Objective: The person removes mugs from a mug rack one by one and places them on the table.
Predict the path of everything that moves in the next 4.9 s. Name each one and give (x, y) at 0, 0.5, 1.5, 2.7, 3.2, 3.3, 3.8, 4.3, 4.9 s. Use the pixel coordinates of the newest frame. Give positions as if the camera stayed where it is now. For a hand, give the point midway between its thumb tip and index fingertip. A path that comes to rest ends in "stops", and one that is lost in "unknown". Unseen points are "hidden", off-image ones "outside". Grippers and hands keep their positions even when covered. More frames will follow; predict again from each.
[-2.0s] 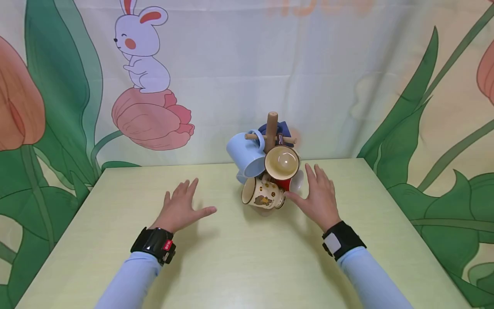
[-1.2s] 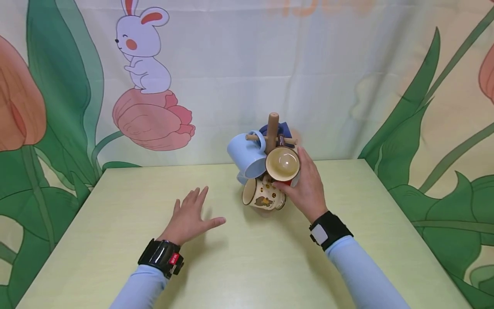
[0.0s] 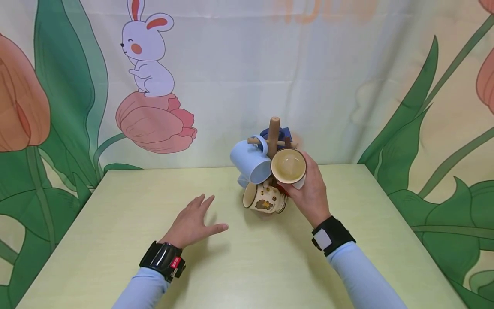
cream patterned mug with brown handle: (289, 165) (298, 164) (309, 193) (274, 233) (255, 257) (253, 259) (252, 263) (252, 259) (226, 234)
left hand: (218, 204) (219, 221) (219, 228) (224, 225) (232, 227) (235, 231) (234, 244) (231, 246) (211, 228)
right hand: (280, 167) (287, 167) (295, 190) (265, 218) (248, 238) (246, 240) (246, 242) (251, 236) (270, 233)

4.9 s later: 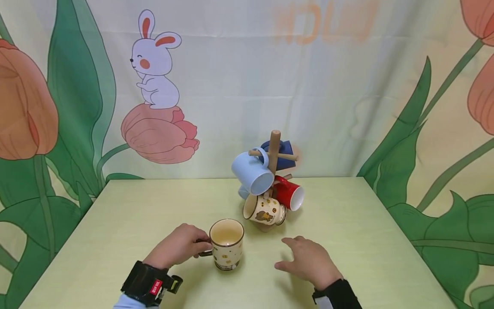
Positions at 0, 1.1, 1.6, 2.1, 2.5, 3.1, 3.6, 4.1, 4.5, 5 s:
cream patterned mug with brown handle: (227, 244) (151, 202) (128, 204) stops
left hand: (211, 237) (149, 207) (129, 207) (129, 211) (129, 210) (129, 207) (145, 186) (188, 170) (217, 164) (242, 153)
right hand: (270, 243) (274, 245) (275, 245) (275, 246) (274, 247) (275, 246) (276, 243) (283, 226) (284, 204) (282, 164)

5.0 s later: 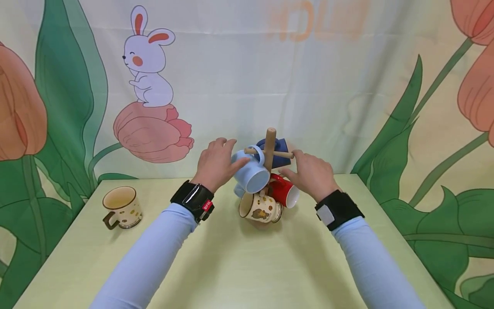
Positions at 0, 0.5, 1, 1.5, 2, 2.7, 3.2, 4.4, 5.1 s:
left hand: (237, 151) (245, 152) (244, 153) (244, 152) (244, 154) (246, 155) (248, 156) (253, 158) (242, 157)
right hand: (277, 162) (275, 159) (274, 159) (275, 159) (275, 159) (275, 153) (275, 151) (274, 146) (275, 143)

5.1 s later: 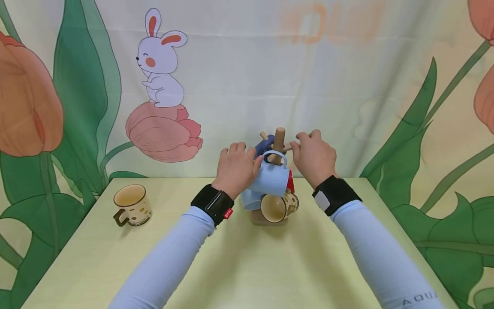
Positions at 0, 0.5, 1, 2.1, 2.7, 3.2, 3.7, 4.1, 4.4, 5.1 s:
left hand: (250, 158) (235, 155) (239, 152) (254, 138) (255, 141) (254, 143) (253, 144) stops
right hand: (284, 144) (263, 164) (265, 162) (267, 164) (270, 164) (275, 163) (278, 161) (279, 158) (280, 157) (282, 154)

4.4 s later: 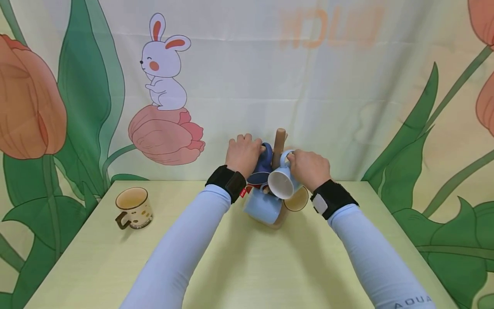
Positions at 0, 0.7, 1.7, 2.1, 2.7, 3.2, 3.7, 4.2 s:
light blue mug: (283, 182) (283, 182) (283, 182) (283, 182) (283, 182) (298, 174) (301, 177) (311, 179)
left hand: (254, 149) (256, 150) (252, 152) (239, 156) (221, 190) (219, 204) (219, 204) unknown
right hand: (282, 160) (284, 158) (284, 155) (299, 156) (295, 176) (287, 178) stops

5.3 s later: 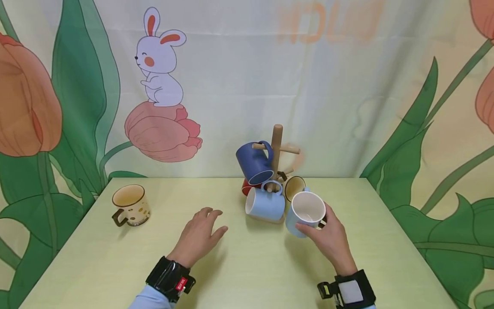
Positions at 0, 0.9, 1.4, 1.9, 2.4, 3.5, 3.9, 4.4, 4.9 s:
light blue mug: (306, 214) (271, 272) (269, 275) (266, 271) (258, 259) (200, 206) (181, 202) (167, 201) (161, 205)
left hand: (221, 213) (252, 246) (246, 258) (242, 255) (235, 250) (191, 211) (176, 208) (166, 207) (161, 209)
right hand: (293, 206) (262, 251) (261, 255) (260, 248) (267, 234) (280, 232) (282, 233) unknown

